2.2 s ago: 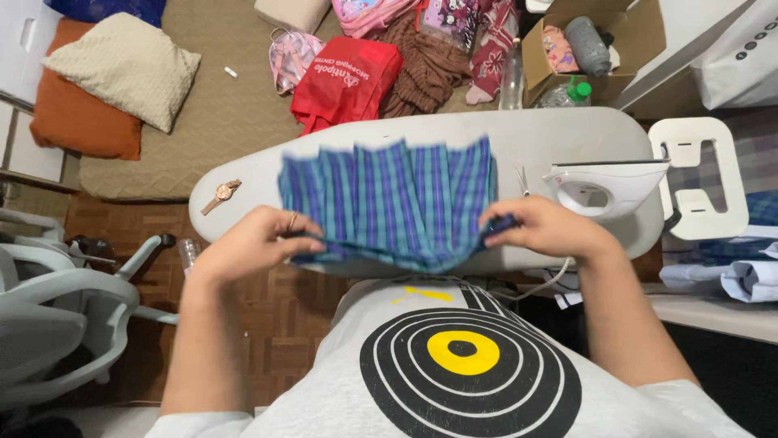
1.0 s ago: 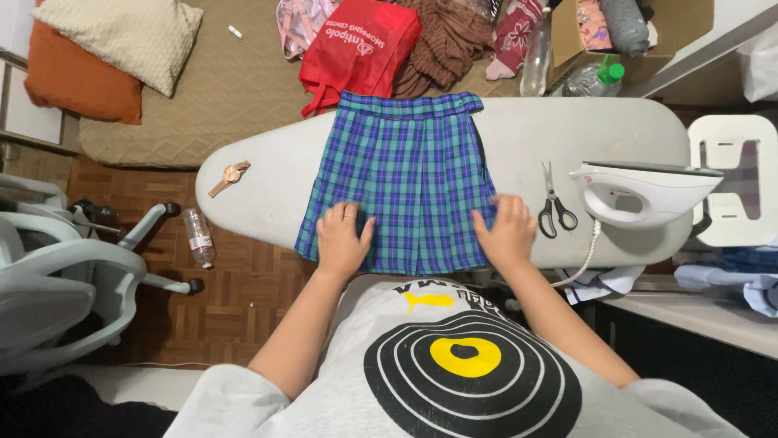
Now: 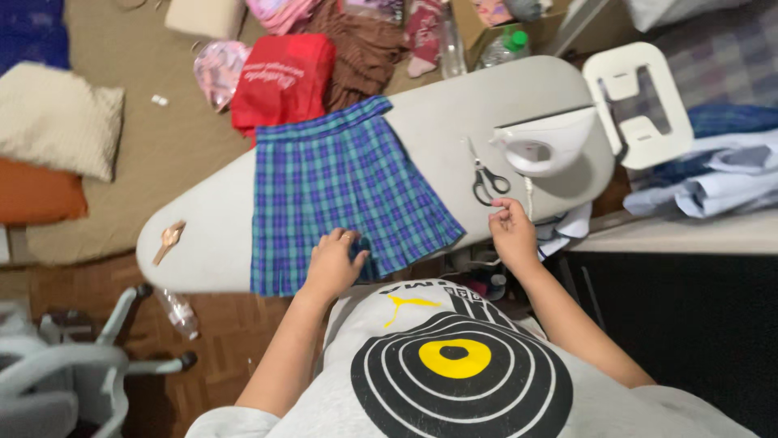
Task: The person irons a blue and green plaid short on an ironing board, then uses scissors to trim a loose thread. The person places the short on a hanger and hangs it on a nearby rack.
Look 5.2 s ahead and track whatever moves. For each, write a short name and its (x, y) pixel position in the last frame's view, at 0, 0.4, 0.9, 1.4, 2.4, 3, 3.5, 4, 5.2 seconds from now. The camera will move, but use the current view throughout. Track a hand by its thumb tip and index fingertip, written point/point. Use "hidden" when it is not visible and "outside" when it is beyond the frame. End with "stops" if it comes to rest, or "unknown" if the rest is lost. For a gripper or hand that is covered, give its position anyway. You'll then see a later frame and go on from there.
blue and green plaid skirt: (340, 197) (358, 194) (358, 194) (370, 202) (382, 220) (385, 188) (374, 156) (408, 211) (624, 272)
left hand: (366, 254)/(359, 236) (455, 244)/(457, 228) (526, 253)/(527, 245) (325, 181)/(291, 171) (323, 174)/(319, 176) (363, 151)/(356, 140) (358, 163)/(355, 128) (387, 192)/(366, 137) (615, 261)/(630, 255)
right hand: (490, 218)/(491, 205) (534, 242)/(536, 233) (545, 266)/(544, 258) (460, 194)/(462, 180) (414, 163)/(412, 166) (404, 168)/(409, 139) (423, 181)/(420, 131) (429, 183)/(416, 155) (635, 230)/(635, 218)

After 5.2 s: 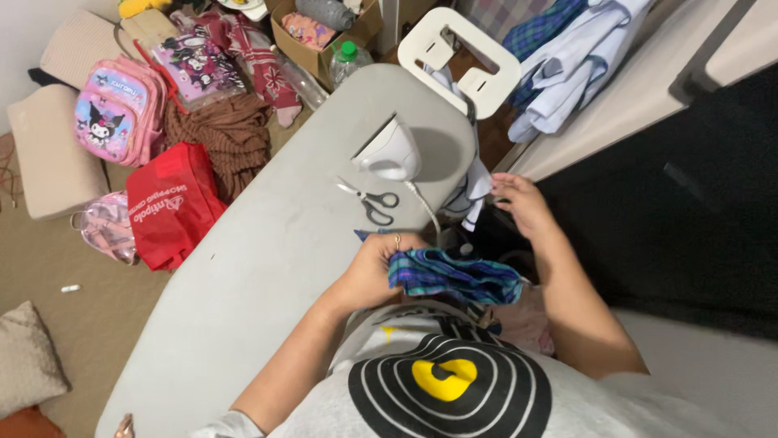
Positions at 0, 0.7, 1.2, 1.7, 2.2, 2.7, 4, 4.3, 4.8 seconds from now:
blue and green plaid skirt: (447, 275) (469, 241) (463, 238) (462, 258) (354, 420) outside (271, 318) (278, 320) (287, 323)
white blouse on black hanger: (472, 195) (478, 213) (478, 209) (514, 218) (458, 325) outside (189, 326) (189, 326) (260, 256)
left hand: (424, 278)/(433, 265) (458, 252)/(462, 238) (451, 254)/(457, 235) (437, 267)/(451, 254) (329, 419)/(340, 406) outside (238, 302)/(213, 300) (252, 315)/(222, 301) (236, 326)/(236, 324)
right hand: (497, 190)/(494, 177) (468, 175)/(472, 157) (472, 166)/(468, 160) (542, 201)/(535, 206) (495, 291)/(501, 302) (224, 397)/(235, 392) (242, 279)/(245, 268) (251, 276)/(255, 261) (256, 258)/(279, 268)

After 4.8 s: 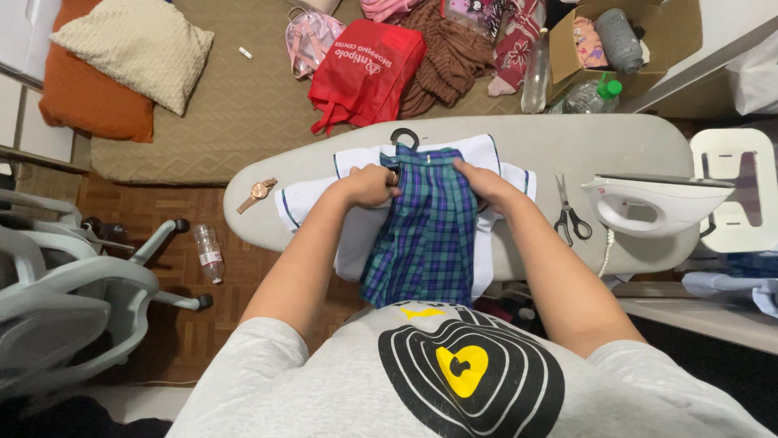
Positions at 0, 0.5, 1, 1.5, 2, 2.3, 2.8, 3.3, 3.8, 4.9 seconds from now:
blue and green plaid skirt: (425, 229) (425, 239) (427, 244) (428, 250) (431, 258) (429, 262) (430, 259) (423, 264) (428, 274) (449, 260)
white blouse on black hanger: (468, 164) (460, 167) (466, 175) (475, 191) (482, 183) (476, 195) (487, 206) (502, 212) (505, 226) (489, 206)
left hand: (400, 195)/(392, 193) (384, 200)/(397, 163) (384, 204)/(400, 170) (389, 200)/(398, 192) (426, 197)/(417, 192) (433, 208)/(430, 199) (426, 201)/(419, 197) (436, 208)/(429, 200) (447, 211)/(448, 202) (452, 191)/(447, 178)
right hand: (456, 163)/(451, 185) (435, 196)/(440, 185) (440, 214)/(446, 187) (448, 231)/(452, 212) (449, 197)/(452, 190) (442, 203)/(443, 202) (464, 222)/(486, 215) (437, 257)/(450, 219) (440, 251)/(446, 208) (465, 267)/(455, 260)

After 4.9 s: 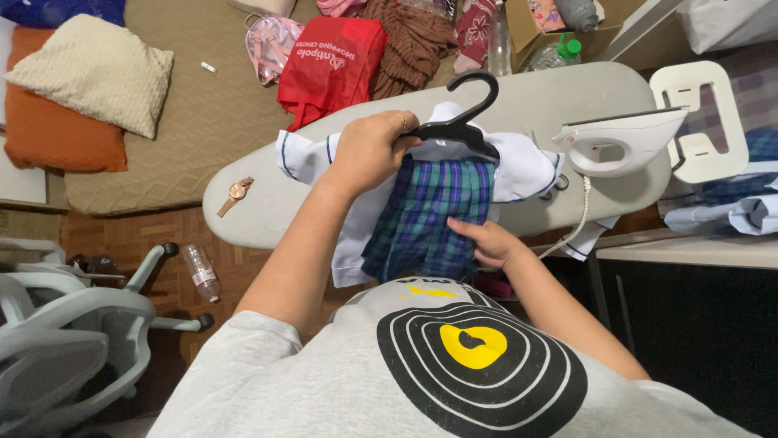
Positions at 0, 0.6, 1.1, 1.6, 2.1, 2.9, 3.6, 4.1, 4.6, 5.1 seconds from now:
blue and green plaid skirt: (432, 217) (438, 216) (444, 215) (445, 214) (444, 195) (455, 210) (519, 262) (575, 346) (611, 352) (594, 360)
white blouse on black hanger: (456, 148) (465, 148) (469, 130) (477, 128) (456, 125) (487, 161) (526, 200) (626, 294) (685, 323) (695, 334)
left hand: (418, 142)/(412, 130) (424, 143)/(420, 132) (429, 147)/(426, 138) (430, 147)/(428, 133) (412, 121)/(407, 106) (444, 160)/(445, 141) (450, 213)/(443, 189) (491, 176)/(505, 143) (576, 257)/(586, 242) (620, 379)/(647, 370)
right hand: (450, 225)/(440, 222) (453, 220)/(441, 211) (476, 166)/(454, 167) (472, 170)/(458, 164) (485, 208)/(484, 200) (543, 207)/(576, 158) (602, 260)/(600, 254) (694, 375)/(685, 380) (705, 392)/(715, 381) (701, 386)/(712, 379)

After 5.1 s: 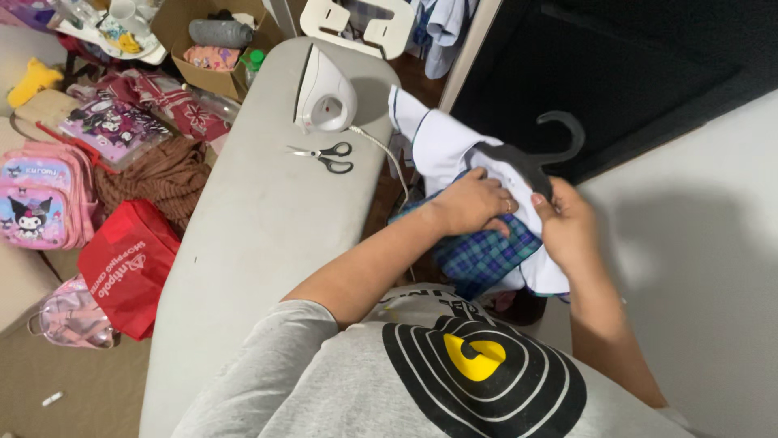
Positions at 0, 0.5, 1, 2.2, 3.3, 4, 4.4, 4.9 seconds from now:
blue and green plaid skirt: (480, 249) (479, 174) (458, 150) (437, 142) hidden hidden hidden hidden
white blouse on black hanger: (492, 168) (480, 95) (464, 78) (456, 37) (432, 78) (430, 40) stops
left hand: (505, 239)/(511, 212) (466, 198)/(473, 156) (443, 179)/(440, 148) (431, 156)/(419, 141) (438, 153)/(422, 141) (438, 147)/(433, 138) (446, 78)/(434, 70) (439, 79)/(428, 70)
right hand: (530, 192)/(531, 179) (507, 145)/(513, 127) (483, 123)/(483, 109) (464, 129)/(468, 113) (414, 105)/(409, 97) (450, 122)/(451, 119) (458, 36)/(469, 46) (448, 36)/(434, 47)

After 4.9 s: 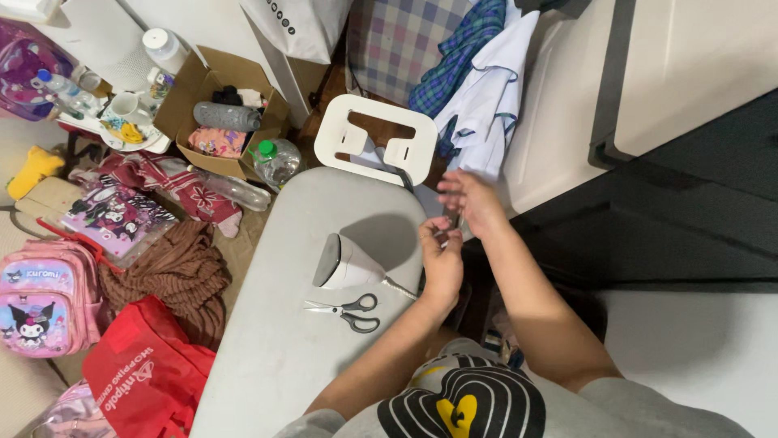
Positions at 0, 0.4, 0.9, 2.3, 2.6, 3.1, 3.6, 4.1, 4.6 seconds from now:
blue and green plaid skirt: (456, 58) (456, 58) (472, 21) (397, 69) (369, 74) (472, 178) outside outside outside
left hand: (457, 235)/(445, 223) (447, 199)/(434, 192) (455, 68)/(435, 42) (349, 71)/(336, 51) (339, 71)/(347, 44) (422, 253)/(416, 218) outside/(314, 434) outside outside
right hand: (465, 172)/(450, 179) (479, 179)/(476, 173) (509, 78)/(517, 71) (483, 127)/(491, 107) (445, 122)/(454, 105) (509, 154)/(455, 130) (434, 409)/(350, 388) outside outside

